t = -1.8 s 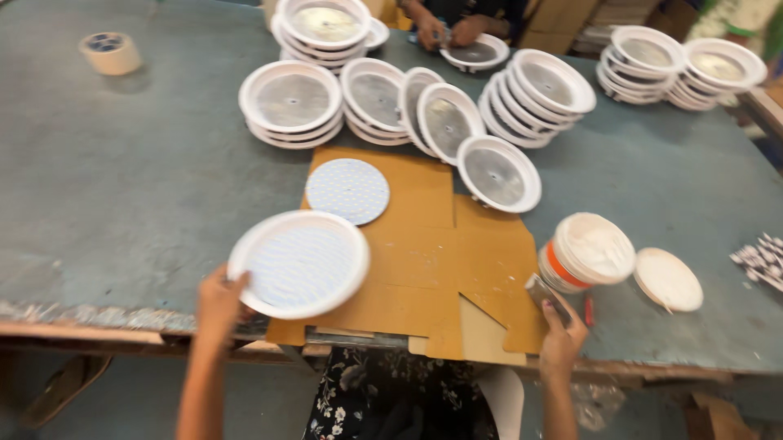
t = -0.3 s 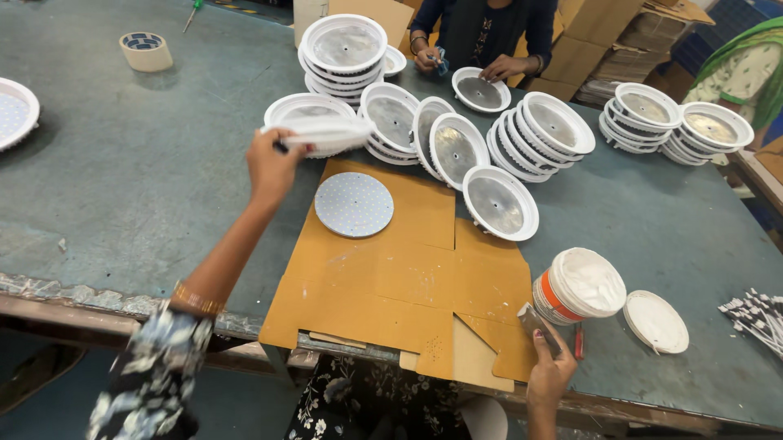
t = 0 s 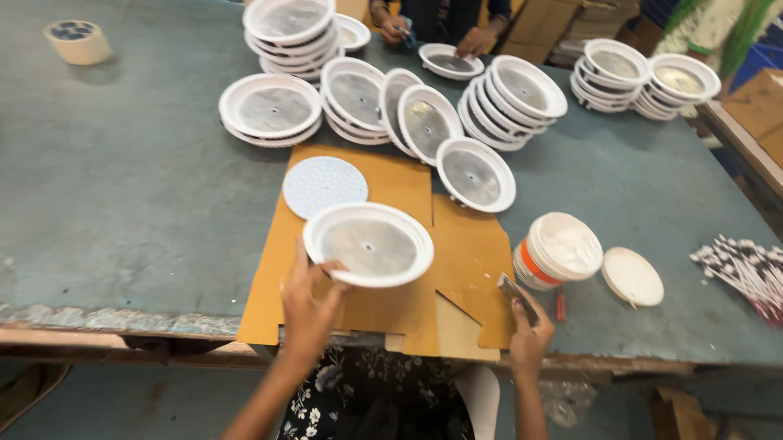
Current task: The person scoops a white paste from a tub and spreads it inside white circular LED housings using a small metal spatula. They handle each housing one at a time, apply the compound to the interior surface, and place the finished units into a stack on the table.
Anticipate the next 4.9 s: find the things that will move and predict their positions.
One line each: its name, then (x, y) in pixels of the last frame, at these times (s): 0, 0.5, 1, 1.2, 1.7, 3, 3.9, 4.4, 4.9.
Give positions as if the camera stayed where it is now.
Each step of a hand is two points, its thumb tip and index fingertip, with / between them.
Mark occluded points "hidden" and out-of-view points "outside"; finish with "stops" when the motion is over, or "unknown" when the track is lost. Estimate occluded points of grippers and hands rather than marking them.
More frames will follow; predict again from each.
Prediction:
white round LED housing: (368, 246) (399, 267) (399, 267) (399, 267) (399, 267) (391, 273) (389, 269) stops
small metal spatula: (516, 297) (513, 290) (515, 290) (515, 291) (518, 287) (564, 230) (579, 224) (577, 225) (573, 222)
left hand: (350, 280)/(340, 266) (349, 307)/(343, 270) (170, 70)/(174, 67) (180, 67)/(176, 67) (265, 93)/(235, 79) (348, 260)/(357, 252) (346, 254)/(356, 247) stops
right hand: (515, 302)/(517, 289) (513, 295)/(513, 282) (515, 295)/(516, 283) (517, 297)/(519, 285) (520, 294)/(522, 282) (572, 237)/(563, 228) (578, 230)/(563, 223) (571, 232)/(558, 216) (568, 236)/(553, 215)

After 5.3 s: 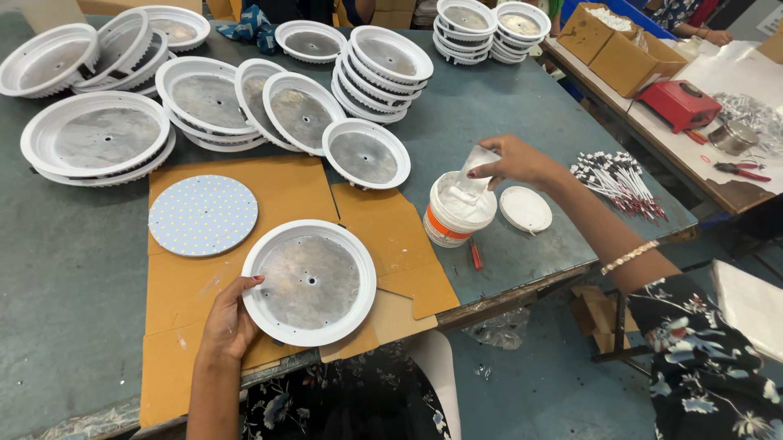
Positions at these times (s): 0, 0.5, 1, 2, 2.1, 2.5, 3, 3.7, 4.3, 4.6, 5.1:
white round LED housing: (310, 281) (316, 295) (316, 297) (344, 301) (347, 299) (348, 286) (347, 288) (346, 301) stops
small metal spatula: (476, 171) (365, 245) (334, 286) (354, 259) (350, 265) (337, 325) (377, 283) (366, 345) (375, 337) (370, 273) (382, 272)
left hand: (254, 279)/(267, 272) (261, 275)/(267, 262) (250, 263)/(275, 260) (311, 279)/(315, 249) (314, 272)/(317, 246) (305, 250)/(316, 234) (298, 251)/(313, 239) (310, 296)/(310, 263) (298, 291)/(303, 263) (301, 293)/(303, 266) (303, 299)/(302, 269)
right hand: (472, 175)/(470, 168) (380, 254)/(365, 237) (358, 324)/(334, 297) (345, 269)/(348, 260) (341, 275)/(337, 257) (343, 327)/(316, 313) (385, 289)/(366, 276) (361, 348)/(364, 341) (382, 336)/(361, 324) (371, 280)/(366, 268) (373, 278)/(384, 285)

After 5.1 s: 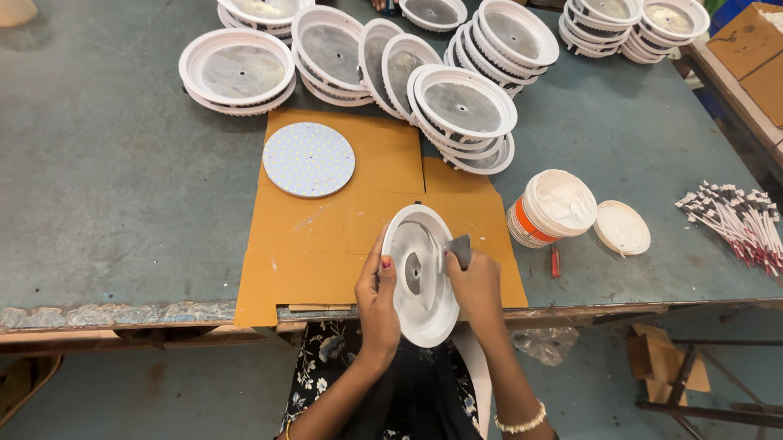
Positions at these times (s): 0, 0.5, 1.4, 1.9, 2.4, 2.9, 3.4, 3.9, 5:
white round LED housing: (420, 274) (428, 270) (425, 270) (425, 266) (426, 266) (431, 268) (432, 272) (419, 255) (461, 259)
small metal spatula: (458, 251) (413, 270) (442, 265) (449, 306) (445, 300) (438, 316) (449, 240) (476, 261) (484, 266)
round LED circuit board: (308, 159) (308, 159) (308, 159) (308, 159) (308, 159) (308, 159) (308, 159) (308, 159) (332, 137)
left hand: (388, 256)/(387, 228) (388, 247)/(395, 224) (384, 239)/(392, 219) (387, 236)/(393, 215) (390, 238)/(396, 217) (399, 251)/(401, 224) (397, 254)/(399, 227) (375, 207)/(375, 198) (361, 130)/(316, 113)
right hand: (447, 253)/(456, 264) (417, 281)/(403, 258) (446, 279)/(429, 261) (447, 305)/(434, 290) (460, 308)/(445, 288) (432, 317)/(431, 304) (457, 249)/(447, 233) (472, 264)/(470, 251) (496, 265)/(485, 254)

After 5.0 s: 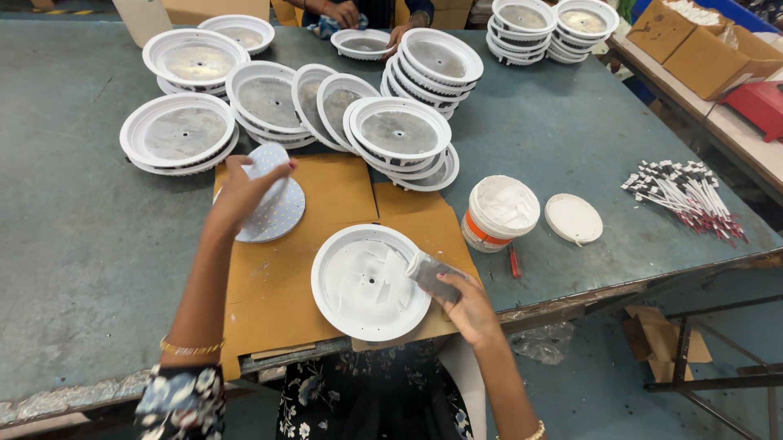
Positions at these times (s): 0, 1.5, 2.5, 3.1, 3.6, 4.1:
small metal spatula: (433, 277) (406, 314) (503, 197) (503, 200) stops
round LED circuit board: (266, 180) (391, 292) (349, 288) (346, 288) (341, 288) (336, 289)
left hand: (290, 170)/(250, 160) (325, 287)/(375, 264) (284, 286)/(324, 259) (284, 285)/(325, 258) (279, 287)/(319, 259) (274, 286)/(316, 257)
right hand: (442, 275)/(433, 265) (424, 335)/(401, 296) (501, 200)/(508, 178) (508, 198)/(510, 183) (513, 200)/(508, 185) (512, 205)/(506, 188)

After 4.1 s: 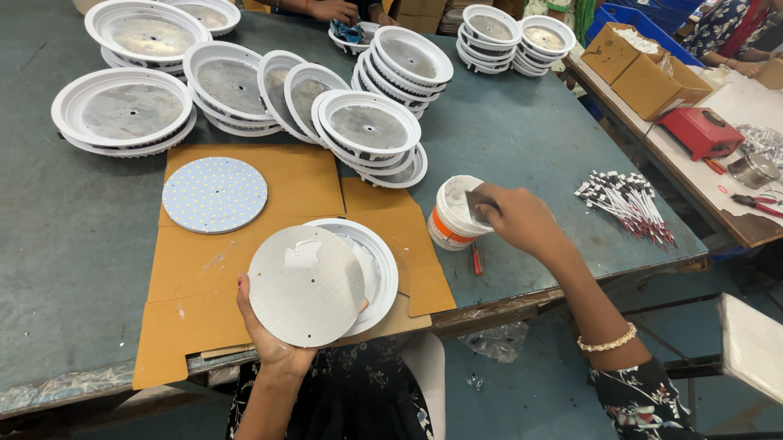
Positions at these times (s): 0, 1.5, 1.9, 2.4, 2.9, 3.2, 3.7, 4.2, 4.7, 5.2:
small metal spatula: (480, 205) (390, 264) (386, 268) (351, 330) (374, 275) (377, 318) (378, 308) (396, 273) (366, 304) (342, 312)
round LED circuit board: (306, 285) (347, 300) (349, 299) (346, 285) (338, 290) (336, 288) (345, 275) (338, 273) (335, 276) (333, 278)
left hand: (238, 280)/(284, 252) (327, 321)/(348, 267) (333, 307)/(352, 261) (303, 270)/(349, 262) (285, 269)/(339, 254) (282, 271)/(329, 252) (327, 280)/(345, 248) (320, 280)/(333, 238) (310, 279)/(336, 247) (295, 273)/(346, 265)
right hand: (483, 207)/(478, 190) (388, 261)/(380, 266) (375, 272)/(376, 269) (358, 332)/(338, 314) (383, 280)/(363, 261) (390, 319)/(370, 298) (370, 306)/(374, 307) (384, 279)/(386, 282) (360, 305)/(361, 302) (354, 316)/(336, 295)

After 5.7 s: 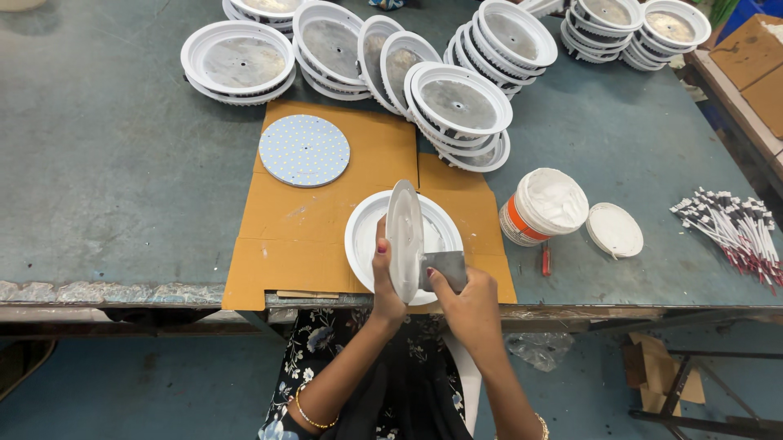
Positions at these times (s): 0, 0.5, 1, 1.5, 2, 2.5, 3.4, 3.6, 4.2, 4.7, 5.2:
white round LED housing: (382, 244) (382, 244) (382, 244) (382, 244) (382, 244) (382, 244) (303, 251) (139, 218) hidden hidden hidden
small metal spatula: (442, 271) (432, 227) (426, 273) (395, 283) (407, 278) (492, 236) (492, 245) (491, 247) (493, 241) (499, 241) (485, 249)
round LED circuit board: (405, 241) (412, 246) (395, 247) (396, 248) (391, 241) (417, 242) (314, 249) (152, 216) hidden hidden hidden
left hand: (377, 242)/(399, 209) (380, 244)/(414, 227) (354, 233)/(398, 220) (358, 235)/(405, 228) (338, 219)/(383, 202) (440, 288)/(432, 226) (266, 251)/(257, 233) (103, 245)/(81, 244) (303, 267)/(288, 192) (464, 334)/(462, 295) (497, 171)/(495, 130)
right hand: (430, 272)/(437, 276) (425, 237)/(418, 222) (430, 276)/(411, 255) (408, 289)/(392, 257) (421, 292)/(408, 251) (493, 243)/(492, 233) (490, 253)/(495, 241) (488, 253)/(491, 243) (490, 250)/(493, 238) (494, 247)/(496, 236) (485, 256)/(485, 245)

